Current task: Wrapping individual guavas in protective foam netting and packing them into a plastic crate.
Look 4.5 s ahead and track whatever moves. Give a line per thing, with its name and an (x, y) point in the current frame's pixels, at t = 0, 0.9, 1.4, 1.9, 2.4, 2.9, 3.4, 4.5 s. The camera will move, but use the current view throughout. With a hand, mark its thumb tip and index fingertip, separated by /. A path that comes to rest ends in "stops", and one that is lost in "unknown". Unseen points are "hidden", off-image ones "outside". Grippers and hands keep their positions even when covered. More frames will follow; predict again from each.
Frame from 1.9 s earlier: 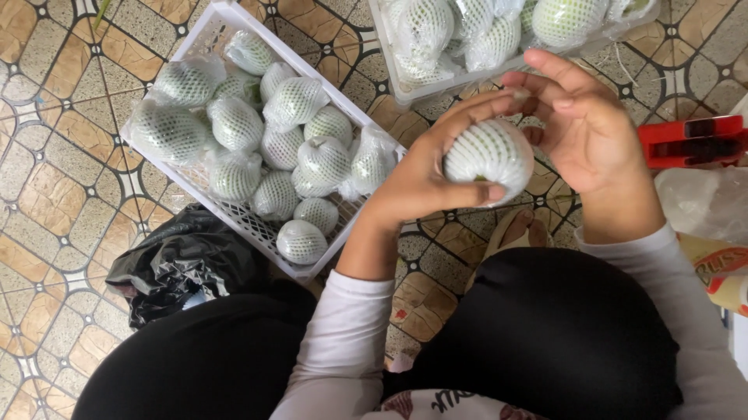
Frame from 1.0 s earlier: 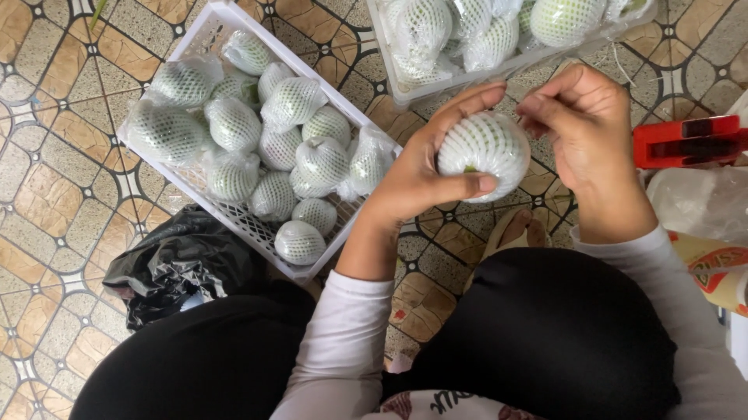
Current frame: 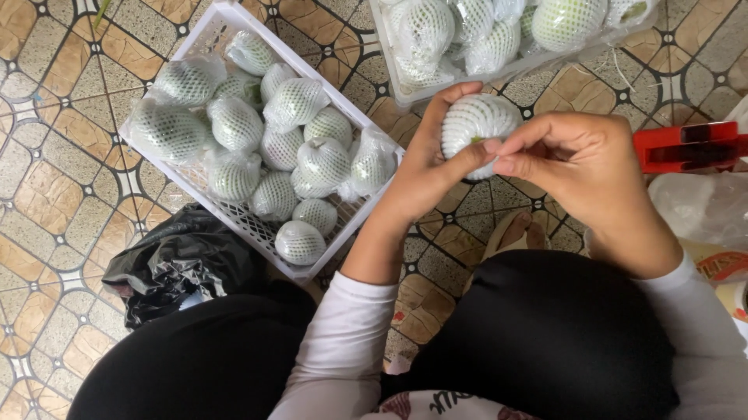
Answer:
round guava in white foam net and film: (480, 133) (415, 150) (315, 202) (335, 207) stops
large oval guava in white foam net and film: (372, 165) (372, 165) (372, 165) (381, 160) (342, 104) (309, 186) (466, 240) (460, 139)
left hand: (492, 151)/(480, 87) (428, 146)/(406, 83) (341, 173)/(317, 157) (346, 164)/(311, 147) (287, 105)/(355, 111) (260, 180)/(367, 51) (542, 222)/(411, 99) (503, 138)/(405, 49)
right hand: (493, 167)/(502, 149) (442, 138)/(521, 120) (372, 137)/(370, 90) (373, 183)/(368, 139) (361, 114)/(342, 60) (450, 157)/(453, 123) (598, 196)/(652, 54) (687, 72)/(675, 86)

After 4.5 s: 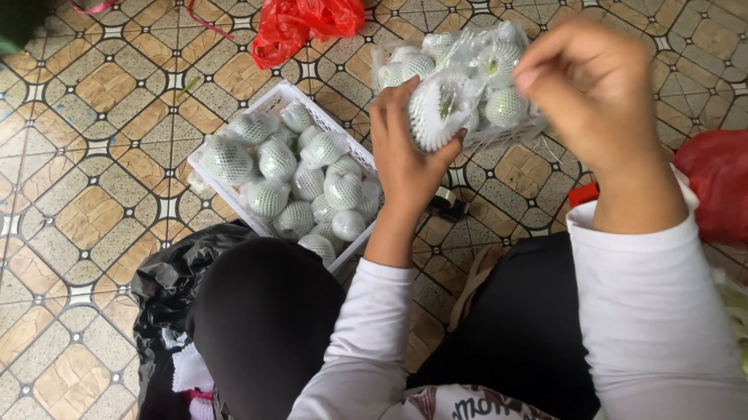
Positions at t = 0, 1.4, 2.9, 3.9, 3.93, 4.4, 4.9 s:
large oval guava in white foam net and film: (439, 112) (456, 156) (513, 147) (544, 144) (546, 143) (549, 155) (543, 154)
left hand: (462, 137)/(413, 82) (418, 116)/(445, 117) (441, 132)/(450, 142) (446, 143)/(470, 132) (455, 140)/(472, 131) (481, 173)/(483, 159) (477, 163)/(474, 148)
right hand: (518, 74)/(511, 73) (455, 125)/(461, 59) (520, 121)/(479, 128) (556, 157)/(496, 117) (557, 157)/(496, 117) (549, 170)/(493, 137) (541, 163)/(494, 132)

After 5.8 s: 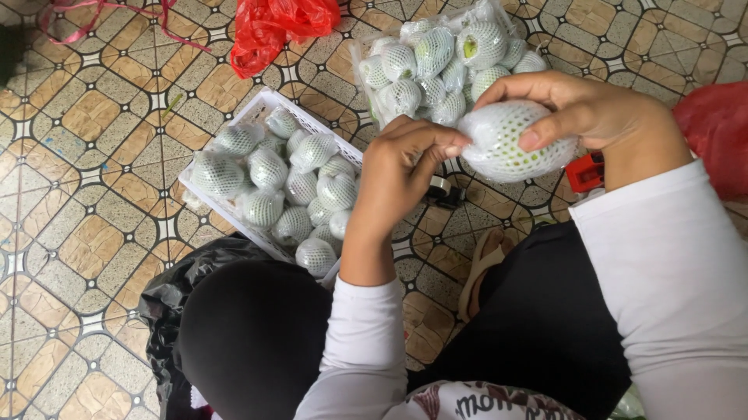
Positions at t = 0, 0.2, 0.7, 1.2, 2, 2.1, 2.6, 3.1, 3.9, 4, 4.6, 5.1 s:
large oval guava in white foam net and film: (515, 141) (515, 149) (489, 138) (408, 112) (410, 113) (410, 113) (405, 117) (411, 114) (410, 110) (410, 109) (418, 107) (411, 109)
left hand: (458, 149)/(465, 141) (467, 160)/(465, 152) (459, 183)/(454, 92) (404, 152)/(402, 114) (412, 146)/(406, 108) (411, 147)/(406, 110) (405, 150)/(408, 118) (418, 127)/(403, 114) (432, 121)/(390, 109) (432, 123)/(390, 110) (421, 128)/(397, 107) (420, 126)/(396, 110)
right hand: (525, 141)/(478, 115) (518, 153)/(472, 126) (496, 66)/(467, 97) (473, 181)/(472, 179) (458, 197)/(462, 208) (464, 198)/(468, 209) (468, 206)/(469, 213) (469, 154)/(465, 157) (444, 141)/(460, 108) (443, 141)/(459, 107) (435, 142)/(458, 108) (444, 132)/(453, 113)

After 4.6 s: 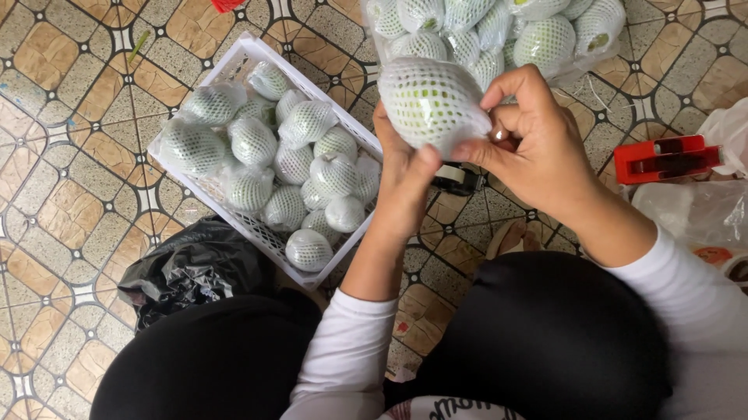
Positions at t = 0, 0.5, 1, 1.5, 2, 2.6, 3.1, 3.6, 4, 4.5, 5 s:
large oval guava in white foam net and film: (432, 105) (423, 104) (422, 111) (438, 174) (497, 178) (499, 179) (499, 184) (483, 215) (450, 173) (485, 216) (548, 199)
left hand: (433, 150)/(404, 95) (433, 136)/(404, 95) (433, 154)/(378, 89) (468, 301)/(318, 99) (532, 210)/(522, 129) (537, 207)/(513, 139) (515, 194)/(501, 135) (484, 162)/(499, 162) (403, 123)/(448, 119) (382, 184)/(398, 199) (455, 195)/(462, 186)
right hand: (452, 154)/(491, 110) (467, 144)/(483, 117) (473, 148)/(488, 114) (445, 245)/(417, 50) (519, 137)/(518, 129) (510, 153)/(513, 147) (503, 185)/(520, 121) (475, 180)/(460, 128) (449, 240)/(420, 133) (519, 175)/(444, 163) (542, 122)/(542, 93)

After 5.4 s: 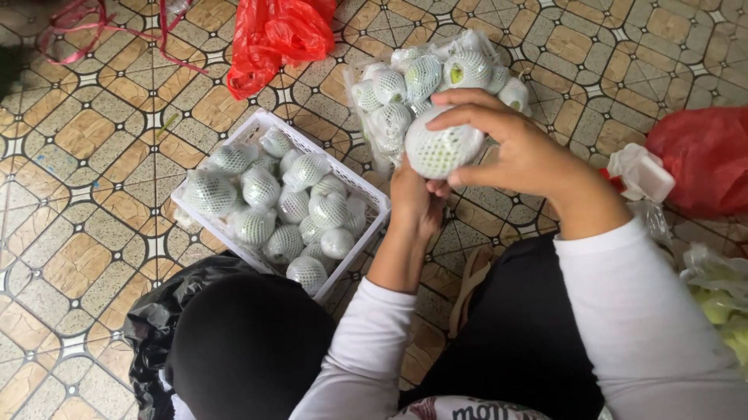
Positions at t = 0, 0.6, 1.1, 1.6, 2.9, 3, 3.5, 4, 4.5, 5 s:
large oval guava in white foam net and film: (444, 142) (469, 117) (467, 116) (472, 120) (477, 125) (472, 132) (466, 147) (463, 140) (456, 157) (395, 155)
left hand: (417, 145)/(433, 140) (423, 138)/(433, 161) (427, 144)/(437, 172) (421, 142)/(425, 162) (423, 156)/(439, 138) (427, 158)/(435, 143) (437, 166)/(416, 164) (429, 146)/(426, 152) (443, 181)/(444, 121) (358, 156)/(401, 137)
right hand: (460, 175)/(438, 117) (480, 144)/(473, 73) (487, 134)/(471, 80) (492, 134)/(477, 79) (490, 88)/(467, 108) (484, 97)/(462, 113) (474, 115)/(461, 122) (468, 113)/(467, 121) (460, 107)/(447, 144) (530, 115)/(521, 126)

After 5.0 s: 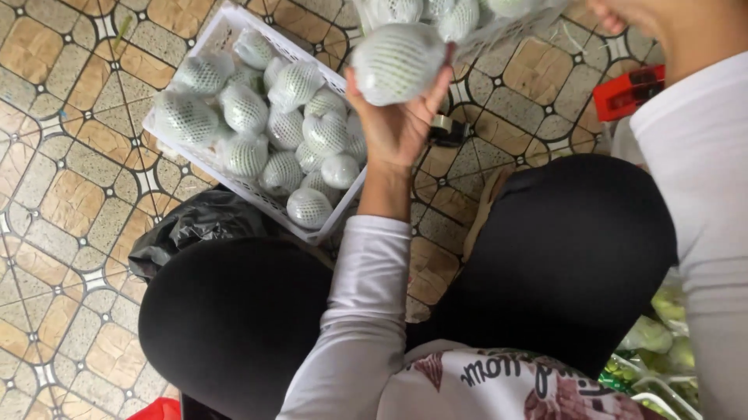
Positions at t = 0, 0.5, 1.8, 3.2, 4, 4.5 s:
large oval guava in white foam net and film: (399, 64) (347, 67) (376, 69) (445, 67) (448, 58) (443, 57)
small black tape dispenser: (446, 131) (435, 124) (431, 126) hidden hidden hidden
left hand: (349, 68)/(406, 36) (306, 82)/(362, 44) (331, 78)/(377, 48) (458, 66)/(444, 28) (466, 65)/(439, 24) (446, 54)/(431, 8)
right hand: outside/(572, 10) (454, 140)/(458, 133) (468, 144)/(469, 149) (468, 90)/(472, 93) (462, 71)/(499, 81) (459, 40)/(437, 5)

